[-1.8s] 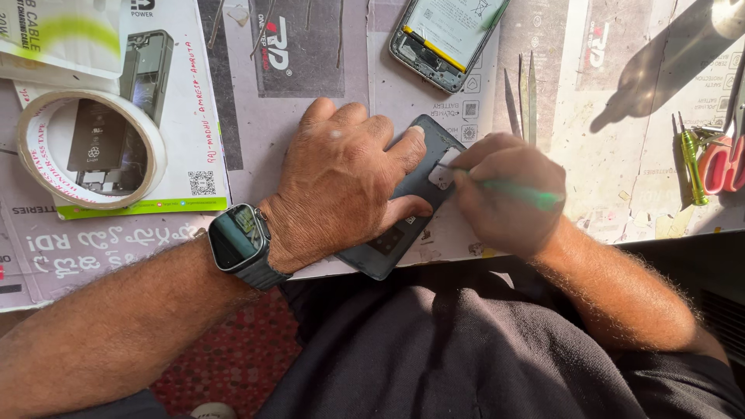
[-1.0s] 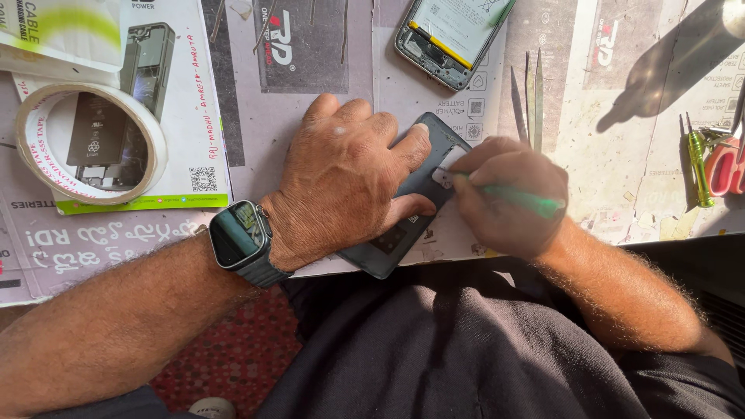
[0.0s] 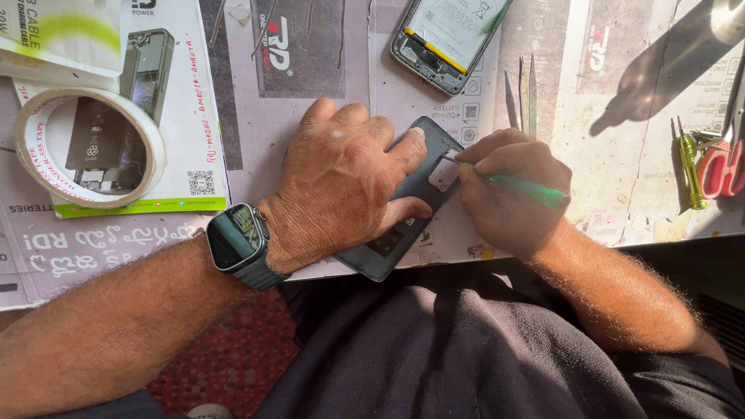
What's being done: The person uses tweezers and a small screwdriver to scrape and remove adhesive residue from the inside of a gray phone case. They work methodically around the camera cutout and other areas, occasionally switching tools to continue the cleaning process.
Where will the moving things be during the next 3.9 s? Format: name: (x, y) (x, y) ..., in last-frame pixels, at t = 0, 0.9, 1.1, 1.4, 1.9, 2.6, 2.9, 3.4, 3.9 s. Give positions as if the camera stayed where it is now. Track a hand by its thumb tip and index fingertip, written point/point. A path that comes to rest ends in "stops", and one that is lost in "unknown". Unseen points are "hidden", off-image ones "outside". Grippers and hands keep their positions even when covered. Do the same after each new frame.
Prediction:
green-handled screwdriver: (512, 183) (445, 193) (491, 157) (508, 163) (549, 176) (533, 193) (528, 182) (527, 178) (539, 176)
left hand: (426, 218)/(415, 134) (421, 221)/(409, 147) (423, 224)/(404, 150) (423, 221)/(405, 144) (419, 222)/(410, 142) (418, 218)/(422, 135) (423, 215)/(414, 140) (424, 215)/(415, 141) (439, 206)/(431, 137)
right hand: (467, 161)/(498, 150) (458, 158)/(447, 148) (499, 123)/(511, 129) (647, 84)/(649, 99) (498, 170)/(507, 160) (480, 170)/(502, 165) (474, 165)/(501, 157) (477, 162)/(501, 157) (492, 156)/(502, 150)

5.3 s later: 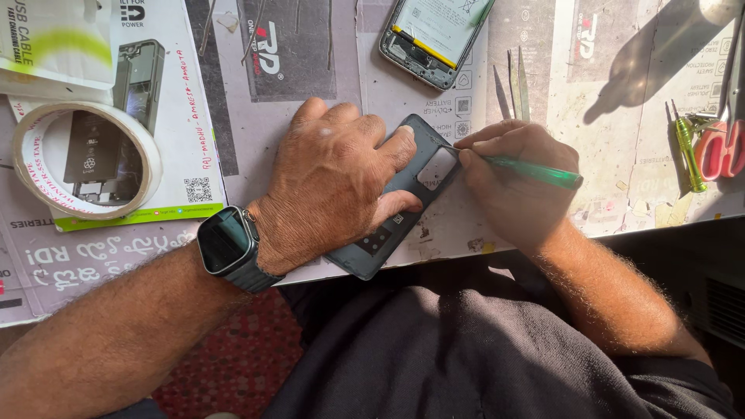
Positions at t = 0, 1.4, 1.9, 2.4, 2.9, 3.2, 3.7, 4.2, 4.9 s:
gray phone back cover: (391, 197) (379, 197) (377, 196) (376, 195) (375, 197) (372, 198) (375, 197) (377, 195) (380, 188)
green-handled screwdriver: (518, 166) (557, 170) (513, 201) (513, 209) (539, 196) (514, 179) (438, 188) (667, 112) (465, 233)
left hand: (417, 215)/(398, 144) (402, 216)/(400, 141) (400, 211)/(404, 139) (400, 213)/(406, 138) (399, 215)/(404, 140) (398, 212)/(401, 141) (399, 213)/(403, 143) (403, 209)/(402, 134) (399, 205)/(402, 130)
right hand: (466, 150)/(489, 144) (483, 177)/(482, 146) (462, 191)/(482, 184) (468, 186)/(481, 187) (474, 169)/(489, 169) (477, 163)/(469, 155) (441, 164)/(445, 155) (621, 89)/(605, 96) (431, 214)/(438, 207)

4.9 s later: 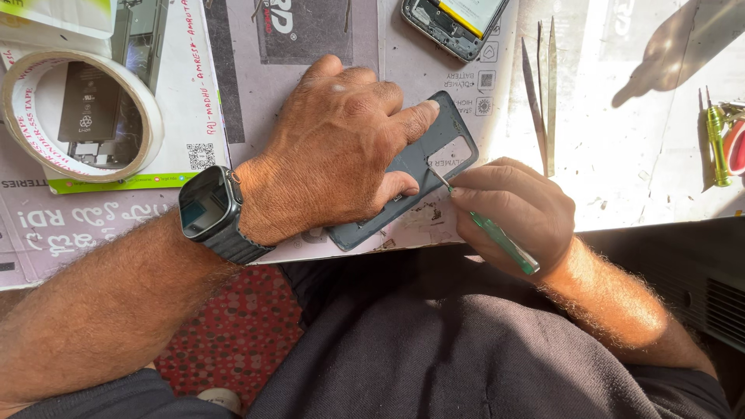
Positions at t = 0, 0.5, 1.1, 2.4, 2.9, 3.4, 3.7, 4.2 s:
gray phone back cover: (398, 171) (398, 171) (396, 174) (381, 177) (381, 176) (380, 179) stops
green-handled screwdriver: (487, 225) (484, 222) (520, 207) (520, 206) (502, 191) (543, 202) (441, 215) (475, 215)
left hand: (417, 191)/(427, 110) (416, 192)/(427, 110) (412, 198)/(424, 112) (396, 197)/(426, 123) (400, 194)/(428, 119) (400, 199)/(421, 116) (400, 195)/(399, 118) (393, 203)/(398, 120)
right hand: (450, 203)/(461, 195) (451, 196)/(459, 190) (469, 163)/(465, 154) (461, 193)/(475, 188) (454, 183)/(468, 175) (472, 166)/(457, 164) (438, 190)/(415, 170) (472, 168)/(481, 173)

